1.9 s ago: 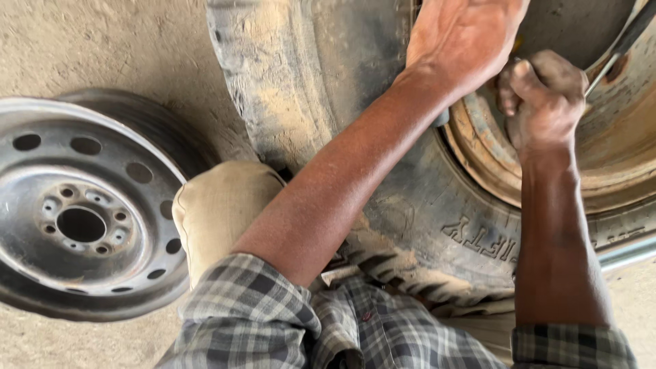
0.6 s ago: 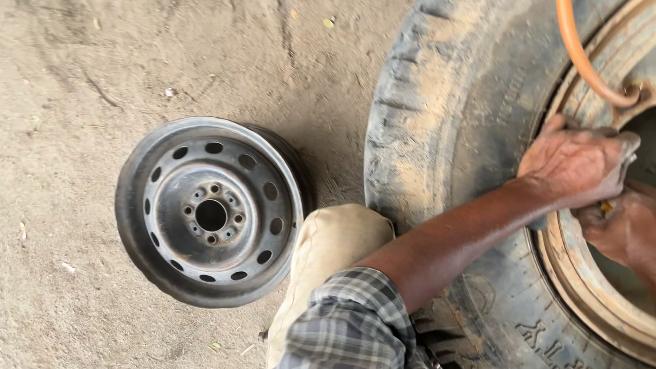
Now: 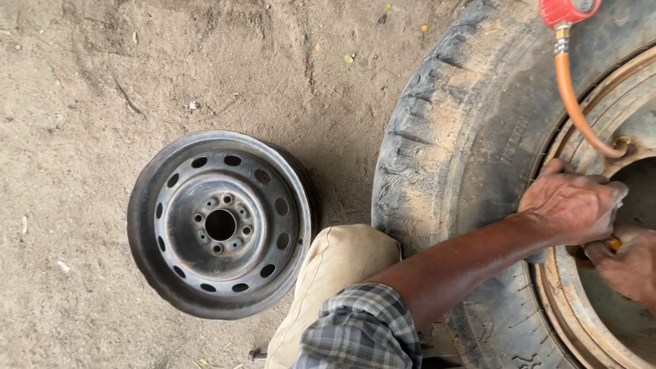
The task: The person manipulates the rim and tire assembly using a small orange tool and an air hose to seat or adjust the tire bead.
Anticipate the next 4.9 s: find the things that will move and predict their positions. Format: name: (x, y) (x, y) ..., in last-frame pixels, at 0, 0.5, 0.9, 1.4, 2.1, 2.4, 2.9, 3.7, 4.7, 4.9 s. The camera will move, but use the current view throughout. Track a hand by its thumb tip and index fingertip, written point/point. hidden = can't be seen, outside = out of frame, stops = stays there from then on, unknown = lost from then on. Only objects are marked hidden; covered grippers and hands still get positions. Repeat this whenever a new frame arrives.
small orange-handled valve tool: (613, 244) (598, 249) (600, 246) (601, 254) (585, 268) (577, 274) (563, 286) (569, 278) (578, 286) (577, 288)
left hand: (608, 215)/(606, 208) (603, 222)/(603, 215) (600, 221)/(603, 211) (599, 220)/(603, 210) (602, 200)/(600, 196) (596, 201)/(593, 198) (570, 228)/(558, 218) (560, 214)/(548, 213) (567, 213)/(572, 216) (568, 220)/(578, 228)
right hand: (588, 246)/(590, 244) (569, 254)/(596, 268) (569, 251)/(596, 262) (582, 250)/(602, 255) (554, 298)/(565, 290) (559, 295)/(573, 290) (558, 285)/(571, 282) (563, 282)/(576, 278) (573, 292)/(578, 294) (573, 292)/(576, 294)

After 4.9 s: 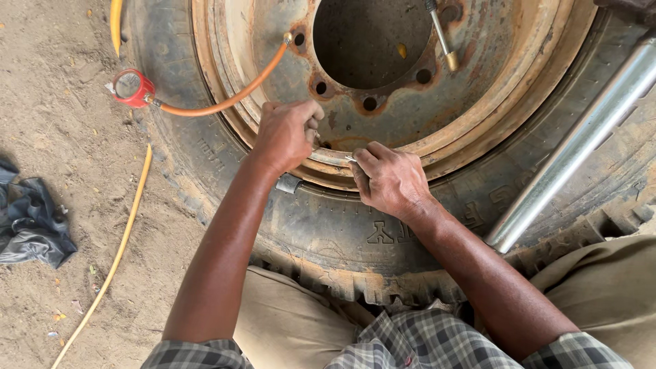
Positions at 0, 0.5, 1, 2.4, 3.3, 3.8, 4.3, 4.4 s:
small orange-handled valve tool: (352, 159) (350, 159) (350, 162) (360, 166) hidden hidden (399, 151) (384, 142)
left hand: (308, 131)/(318, 124) (309, 134)/(319, 129) (306, 133)/(317, 133) (252, 133)/(287, 120) (280, 130)/(275, 134) (278, 124)/(283, 121) (242, 117)/(259, 121) (252, 125)/(255, 115)
right hand: (354, 164)/(360, 160) (355, 167)/(361, 162) (353, 169)/(360, 163) (360, 172)/(363, 164) (370, 169)/(368, 154) (371, 171)/(369, 151) (388, 151)/(387, 144) (390, 145)/(385, 136)

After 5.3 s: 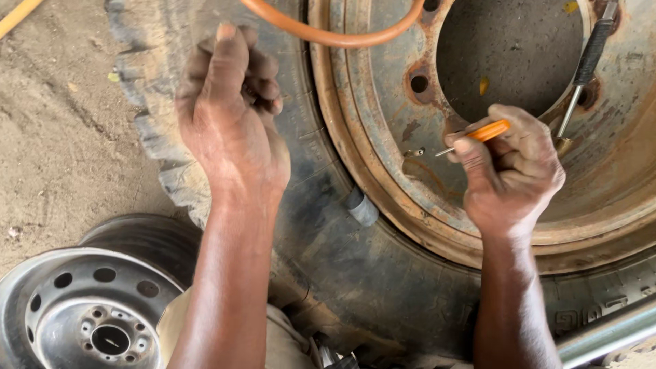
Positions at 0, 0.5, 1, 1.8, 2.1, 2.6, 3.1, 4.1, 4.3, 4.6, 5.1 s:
small orange-handled valve tool: (484, 133) (467, 137) (458, 141) (442, 137) (452, 139) (451, 140) (450, 137) (447, 130) (454, 125) (441, 129) (448, 137)
left hand: (228, 35)/(250, 46) (276, 47)/(283, 64) (285, 50)/(289, 57) (433, 157)/(446, 104) (436, 151)/(453, 115) (425, 148)/(454, 109) (412, 149)/(438, 125) (435, 137)/(447, 127) (423, 138)/(434, 120) (451, 140)/(444, 130) (453, 145)/(457, 120)
right hand: (461, 133)/(495, 110) (441, 138)/(475, 124) (426, 143)/(468, 123) (439, 149)/(452, 103) (456, 169)/(463, 122) (467, 146)/(471, 138) (444, 136)/(452, 129) (458, 140)/(459, 128) (449, 129)/(466, 121) (458, 134)/(460, 127) (467, 129)/(467, 127)

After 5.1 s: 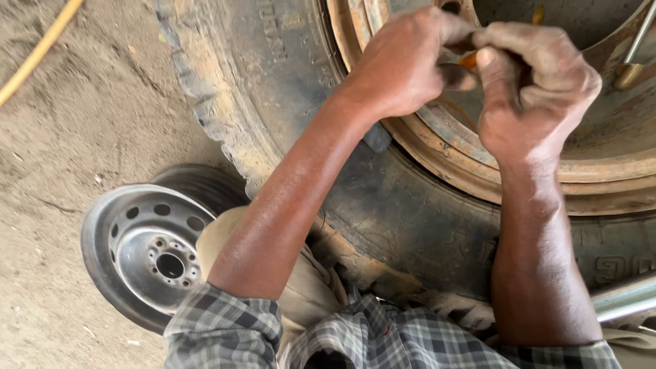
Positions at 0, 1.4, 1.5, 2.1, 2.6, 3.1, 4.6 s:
small orange-handled valve tool: (467, 62) hidden hidden (474, 64) (475, 59) (468, 60) (485, 52)
left hand: (474, 74)/(478, 46) (446, 64)/(460, 34) (461, 57)/(459, 39) (466, 69)/(469, 54) (471, 71)/(479, 54) (475, 65)/(478, 46) (458, 61)/(464, 38)
right hand: (488, 45)/(488, 40) (460, 49)/(485, 32) (472, 43)/(487, 32) (486, 65)/(486, 45) (481, 53)/(489, 42) (476, 55)/(490, 42) (479, 48)/(483, 37)

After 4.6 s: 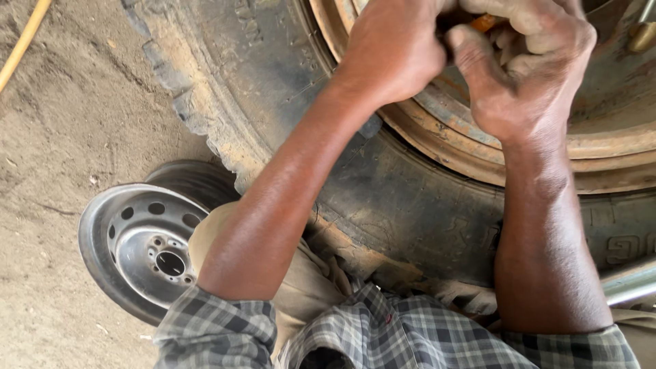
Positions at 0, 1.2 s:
small orange-handled valve tool: (482, 23) (491, 12)
left hand: (453, 35)/(459, 10) (420, 46)/(438, 6)
right hand: (475, 18)/(479, 5) (474, 21)/(490, 19)

